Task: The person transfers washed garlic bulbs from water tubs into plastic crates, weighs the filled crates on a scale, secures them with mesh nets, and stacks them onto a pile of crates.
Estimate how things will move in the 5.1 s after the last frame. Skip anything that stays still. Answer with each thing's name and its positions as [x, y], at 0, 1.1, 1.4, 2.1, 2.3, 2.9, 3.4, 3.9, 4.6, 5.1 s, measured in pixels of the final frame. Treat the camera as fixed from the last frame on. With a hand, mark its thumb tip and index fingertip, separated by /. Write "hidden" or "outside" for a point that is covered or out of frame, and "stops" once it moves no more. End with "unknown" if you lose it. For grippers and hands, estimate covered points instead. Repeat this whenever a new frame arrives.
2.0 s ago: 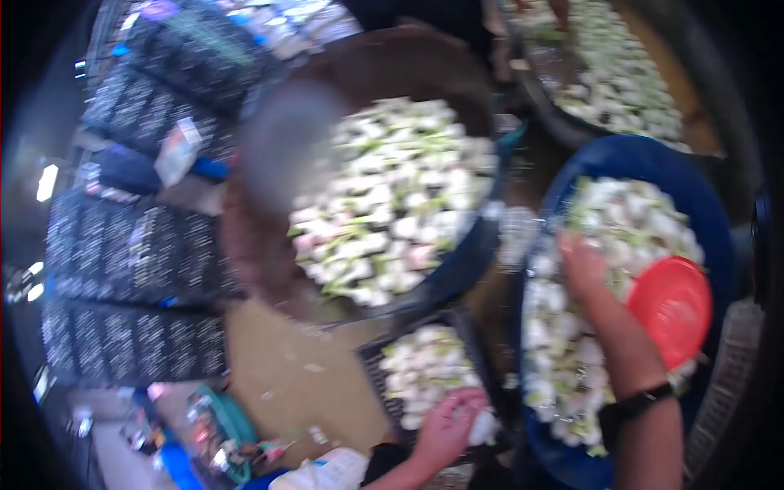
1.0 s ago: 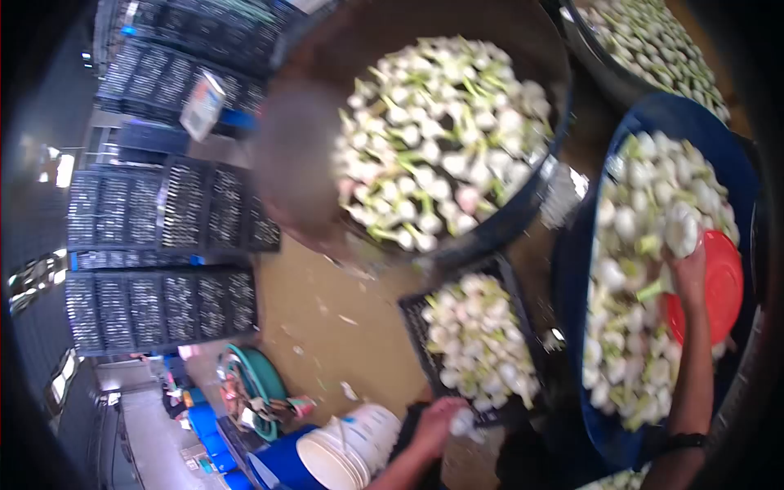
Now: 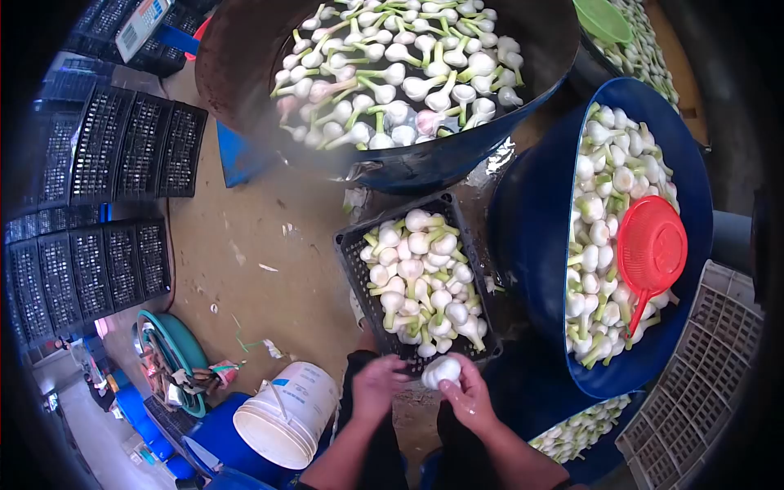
black plastic crate of garlic: [418, 284] [418, 284] [418, 284] [418, 284] [418, 284] [419, 280] [349, 291] [185, 229] [223, 124] [225, 124]
left hand: [389, 358]/[396, 354] [377, 387]/[370, 385] [385, 389]/[372, 388] [372, 384]/[363, 382] [366, 384]/[361, 384] [398, 197]/[383, 200] [287, 225]/[291, 237] [126, 253]/[139, 261] [166, 138]/[172, 146] [176, 139]/[175, 140]
right hand: [440, 380]/[449, 353] [570, 222]/[593, 174] [583, 226]/[591, 202] [474, 358]/[470, 349] [490, 375]/[488, 369] [467, 352]/[459, 354] [434, 369]/[414, 373] [216, 168]/[219, 175] [263, 69]/[270, 69] [206, 96]/[206, 91]

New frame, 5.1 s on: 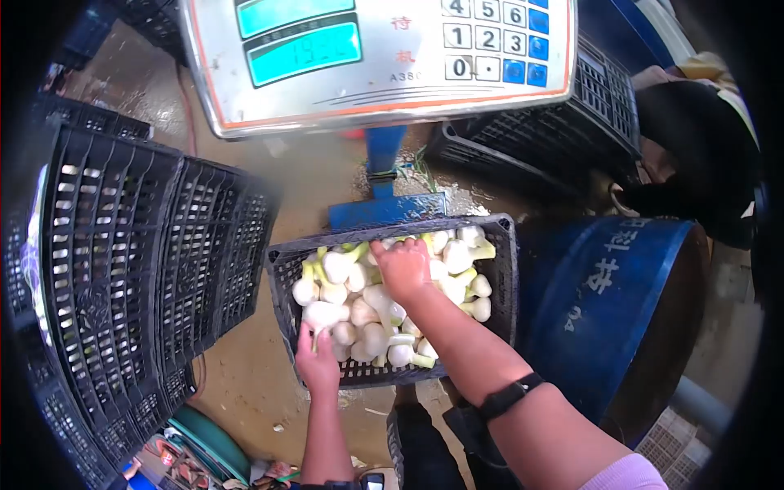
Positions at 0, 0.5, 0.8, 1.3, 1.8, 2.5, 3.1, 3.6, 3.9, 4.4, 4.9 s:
left hand: [323, 329]/[305, 316] [376, 337]/[358, 319] [413, 336]/[397, 315] [447, 359]/[441, 348] [402, 463]/[393, 445] [412, 472]/[409, 460] [438, 470]/[428, 455] unknown
right hand: [390, 262]/[385, 245] [484, 288]/[501, 261] [479, 280]/[496, 264] [479, 346]/[483, 332] [446, 414]/[450, 399] [315, 365]/[314, 333] [395, 438]/[400, 416] unknown

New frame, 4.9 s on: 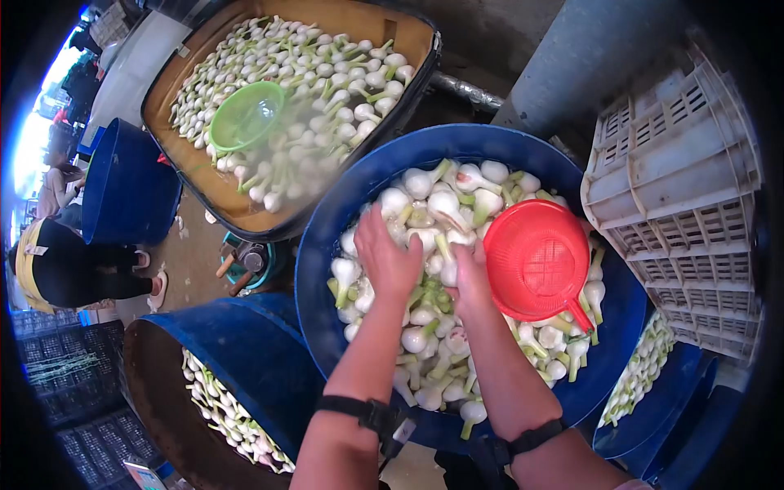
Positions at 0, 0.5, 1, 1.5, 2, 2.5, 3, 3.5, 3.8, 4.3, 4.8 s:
double handful of garlic bulbs: [435, 251] [429, 258] [430, 265] outside outside outside outside outside outside outside outside
left hand: [410, 235]/[374, 206] [396, 228]/[395, 233] [429, 252]/[407, 237] outside outside outside outside outside outside outside outside
right hand: [457, 244]/[478, 237] [453, 234]/[442, 237] [448, 265]/[454, 240] outside/[376, 481] outside outside outside outside outside outside outside

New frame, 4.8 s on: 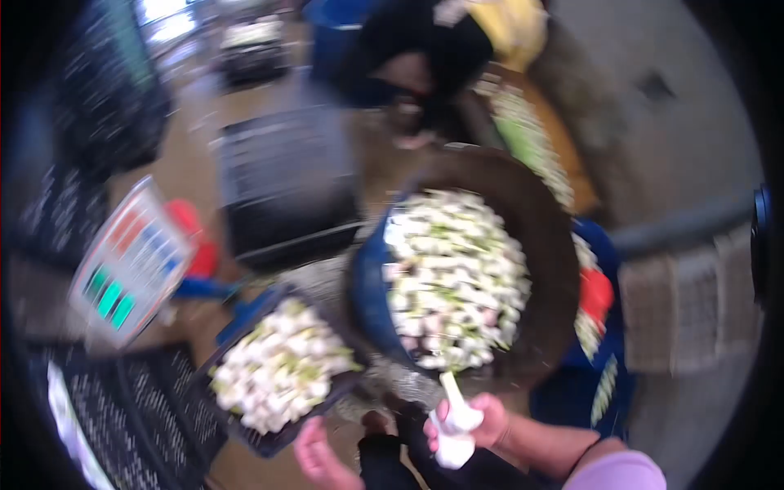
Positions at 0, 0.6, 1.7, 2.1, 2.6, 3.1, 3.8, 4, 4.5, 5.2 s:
black plastic crate of garlic: [281, 369] [280, 364] [285, 370] [294, 358] outside hidden hidden hidden hidden hidden
left hand: [321, 440]/[316, 425] [263, 427]/[258, 427] [230, 418]/[231, 421] [227, 412]/[228, 417] unknown
right hand: [480, 399]/[446, 412] [475, 409]/[469, 403] [300, 345]/[296, 325] [321, 307]/[329, 313] outside unknown

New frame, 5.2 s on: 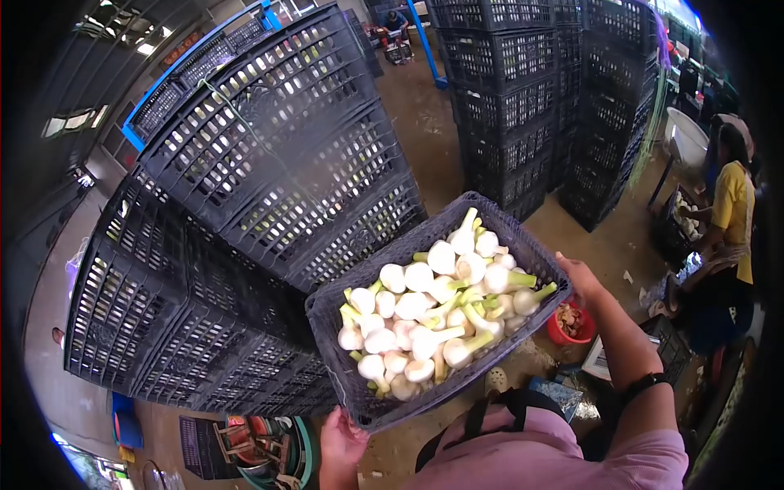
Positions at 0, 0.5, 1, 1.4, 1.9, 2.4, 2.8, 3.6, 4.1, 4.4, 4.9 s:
purple mesh net with green drawstring: [436, 309] [438, 305] [440, 307] [452, 309] [426, 295] [422, 284] [422, 274] [419, 243] [420, 233] [396, 218] [212, 455]
left hand: [336, 404]/[346, 409] [346, 410]/[358, 408] [341, 412]/[352, 406] [329, 410]/[334, 417] [242, 299]/[258, 310] [312, 316]/[313, 318] [296, 275]/[292, 282] [324, 225]/[322, 225] [271, 253]/[270, 255] [274, 175]/[275, 155] [127, 401]/[139, 417]
right hand: [558, 256]/[552, 268] [562, 260]/[556, 271] [569, 255]/[565, 269] [569, 235]/[572, 255] [508, 171]/[518, 177] [477, 200]/[480, 214] [468, 181]/[471, 183] [464, 158]/[458, 149] [526, 143]/[507, 129] unknown

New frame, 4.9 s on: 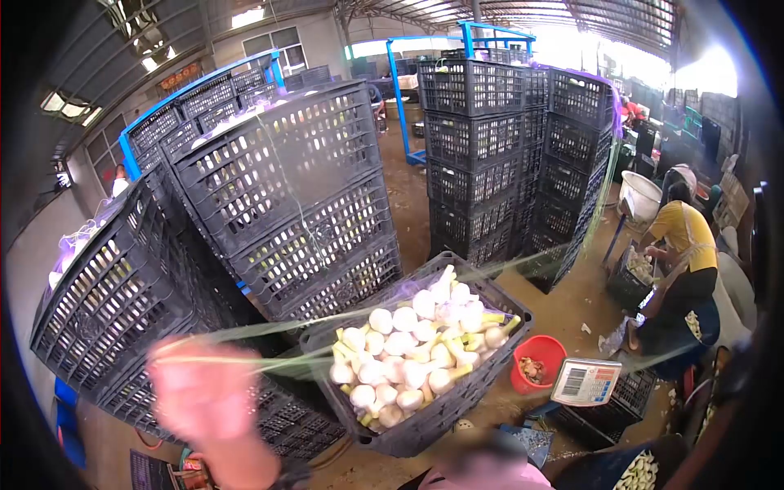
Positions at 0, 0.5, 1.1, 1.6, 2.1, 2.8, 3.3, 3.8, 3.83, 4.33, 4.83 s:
purple mesh net with green drawstring: [414, 312] [435, 334] [438, 301] [440, 304] [435, 309] [439, 309] [455, 303] [441, 307] [444, 310] [458, 296] [428, 332]
left hand: [183, 365]/[198, 382] outside [452, 301]/[464, 325] [450, 317]/[437, 279] [431, 301]/[432, 295] [450, 309]/[453, 304] [455, 306]/[448, 310] [445, 314]/[444, 305] [447, 315]/[446, 307] [441, 307]/[439, 299] [295, 465]/[283, 459]
right hand: [722, 103]/[693, 98] [442, 357]/[440, 369] [507, 339]/[503, 351] [438, 300]/[437, 310] [520, 312]/[525, 320] [607, 288]/[604, 292] [555, 271]/[553, 278] [596, 278]/[597, 279] [604, 283]/[605, 284] [645, 235]/[640, 246] [445, 297]/[449, 293]

